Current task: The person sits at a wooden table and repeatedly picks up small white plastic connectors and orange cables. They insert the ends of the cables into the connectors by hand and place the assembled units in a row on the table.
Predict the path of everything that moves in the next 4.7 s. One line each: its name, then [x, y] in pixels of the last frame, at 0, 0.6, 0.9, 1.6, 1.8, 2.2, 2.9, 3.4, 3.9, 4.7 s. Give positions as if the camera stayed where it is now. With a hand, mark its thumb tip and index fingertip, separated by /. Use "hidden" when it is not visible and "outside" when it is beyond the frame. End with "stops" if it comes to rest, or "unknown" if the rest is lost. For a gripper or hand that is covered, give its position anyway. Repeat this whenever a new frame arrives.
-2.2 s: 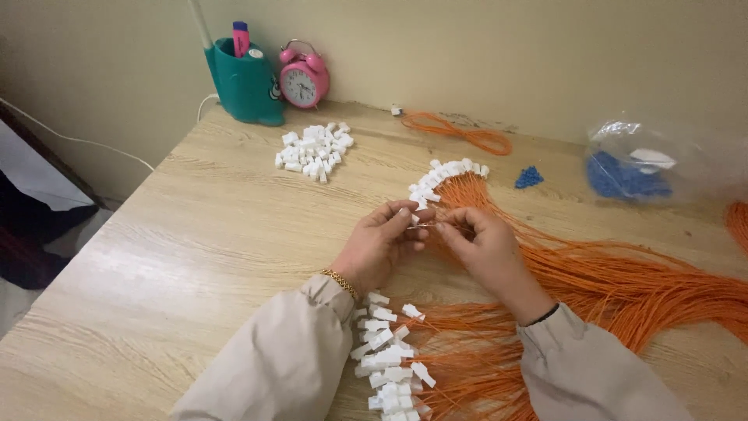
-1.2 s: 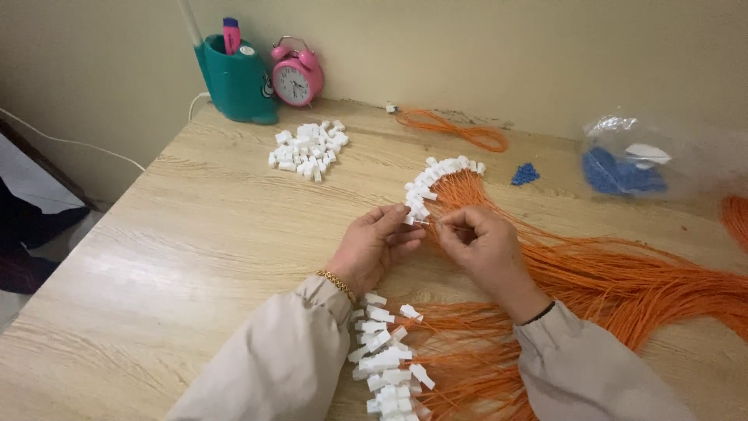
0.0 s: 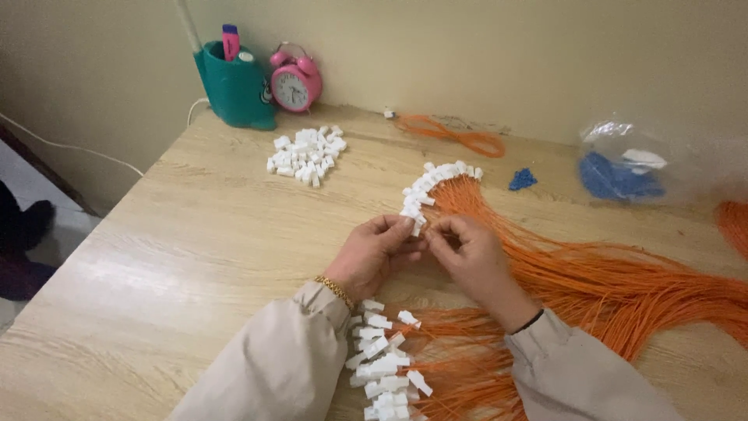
white plastic connector: hidden hidden hidden [389, 245] [382, 223] [392, 225] [405, 228] [407, 224] [406, 223] [412, 231]
thin orange cable: hidden hidden [435, 309] [435, 250] [438, 222] [434, 226] [433, 231] [437, 229] [438, 229] [432, 233]
left hand: [413, 218]/[411, 224] [406, 220]/[400, 213] [405, 226]/[385, 213] [395, 219]/[407, 226] [391, 227]/[391, 217] [397, 230]/[404, 217] [398, 223]/[412, 215] [399, 222]/[405, 211] [398, 219]/[404, 213] [405, 225]/[412, 218]
right hand: [430, 235]/[430, 236] [462, 199]/[452, 198] [437, 313]/[434, 311] [438, 256]/[439, 258] [440, 232]/[438, 226] [439, 228]/[433, 227] [434, 236]/[430, 233] [438, 238]/[435, 243] [441, 235]/[439, 237] [433, 236]/[433, 241]

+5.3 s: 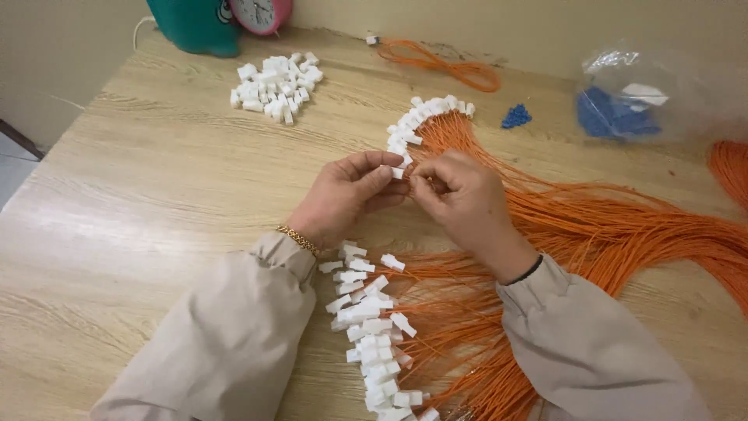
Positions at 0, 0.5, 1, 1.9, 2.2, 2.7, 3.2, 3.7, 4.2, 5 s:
white plastic connector: [393, 262] [393, 262] [438, 229] [386, 246] [386, 244] [389, 247] [386, 246] [390, 244] [389, 246] hidden
thin orange cable: hidden hidden hidden [502, 340] [498, 341] [493, 335] [509, 319] [538, 241] [435, 181] [433, 181]
left hand: [388, 171]/[400, 162] [383, 170]/[392, 159] [389, 218]/[386, 213] [380, 262]/[375, 248] [377, 267]/[376, 248] [382, 271]/[377, 257] [378, 264]/[374, 255] [385, 270]/[375, 264] [392, 261]/[393, 236] [374, 262]/[378, 257]
right hand: [416, 176]/[414, 181] [436, 229]/[452, 220] [495, 275]/[488, 275] [506, 337]/[506, 342] [505, 342]/[503, 341] [504, 349]/[498, 345] [516, 335]/[514, 336] [556, 245]/[539, 252] [440, 185]/[436, 183] [437, 185]/[434, 189]

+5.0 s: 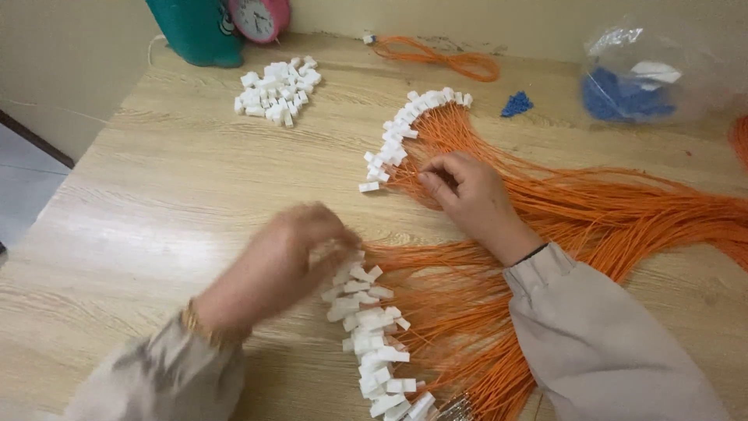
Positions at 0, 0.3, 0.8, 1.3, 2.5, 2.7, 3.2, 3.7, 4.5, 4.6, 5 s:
white plastic connector: hidden [349, 242] [341, 193] [398, 176] [399, 180] [402, 183] [404, 182] [392, 159] hidden hidden hidden
small bunch of orange cables: hidden hidden hidden hidden hidden hidden hidden hidden hidden [524, 278] [546, 289]
left hand: [356, 253]/[361, 249] [336, 251]/[359, 233] [344, 204]/[356, 192] [394, 176]/[400, 167] [397, 184]/[400, 164] [399, 183]/[401, 165] [402, 182]/[403, 170] [393, 175]/[397, 149] [384, 169]/[391, 161] [384, 166]/[389, 159] [386, 174]/[393, 165]
right hand: [424, 176]/[422, 181] [422, 177]/[416, 176] [425, 169]/[420, 167] [419, 180]/[417, 178] [423, 184]/[419, 183] [421, 184]/[416, 183] [419, 181]/[415, 182] [392, 243]/[403, 242] [492, 231]/[491, 227] [525, 280]/[526, 281] [555, 299]/[548, 296]

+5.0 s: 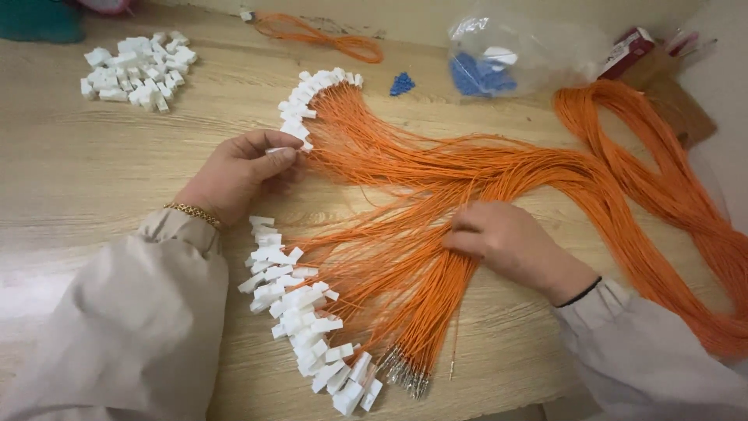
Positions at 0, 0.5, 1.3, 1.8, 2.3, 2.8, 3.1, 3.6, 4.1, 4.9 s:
white plastic connector: [277, 151] [279, 154] [288, 140] [276, 140] [275, 141] [293, 144] [295, 142] [293, 143] [299, 147] [295, 138]
small bunch of orange cables: [448, 239] [462, 231] [342, 133] [330, 137] [330, 127] [320, 135] [321, 134] [320, 136] [314, 139] [309, 130]
left hand: [290, 154]/[296, 144] [293, 157]/[298, 150] [292, 147]/[294, 133] [288, 139]/[291, 137] [283, 138]/[288, 132] [285, 135]/[297, 136] [285, 137]/[298, 136] [284, 133]/[301, 133] [291, 141]/[295, 141] [286, 134]/[288, 133]
right hand: [456, 245]/[450, 244] [471, 241]/[459, 235] [339, 132]/[337, 139] [330, 135]/[327, 146] [331, 129]/[328, 129] [326, 142]/[321, 136] [323, 138]/[321, 132] [318, 143]/[319, 142] [315, 145]/[313, 146] [313, 132]/[308, 144]

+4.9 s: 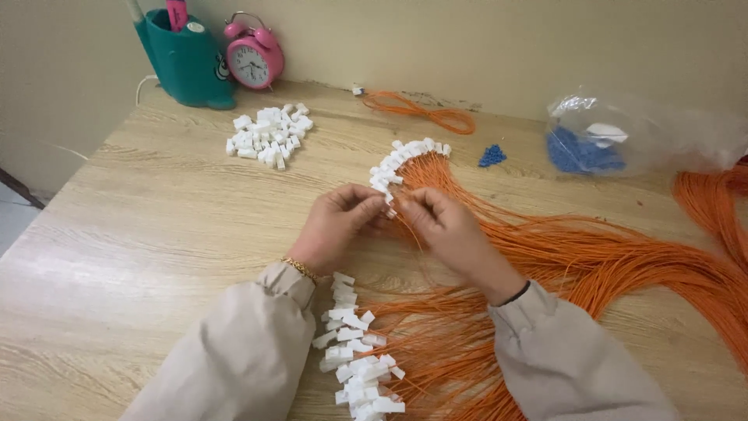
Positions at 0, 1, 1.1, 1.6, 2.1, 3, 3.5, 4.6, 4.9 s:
white plastic connector: hidden [341, 278] [341, 278] [356, 248] [371, 220] [380, 213] [383, 213] [390, 218] [386, 213]
small bunch of orange cables: [402, 202] [400, 219] [395, 228] [396, 225] [407, 212] [410, 210] [408, 211] [402, 212] [400, 209]
left hand: [379, 200]/[381, 198] [384, 228]/[377, 215] [355, 259]/[356, 245] [362, 282]/[356, 269] [369, 202]/[375, 202] [374, 214]/[384, 202] [378, 215]/[387, 202] [389, 216]/[395, 208] [380, 212]/[385, 201]
right hand: [406, 206]/[399, 214] [402, 222]/[397, 223] [399, 235]/[395, 237] [396, 228]/[392, 229] [407, 219]/[403, 220] [411, 216]/[413, 223] [408, 216]/[410, 223] [397, 217]/[396, 222] [403, 207]/[395, 219]

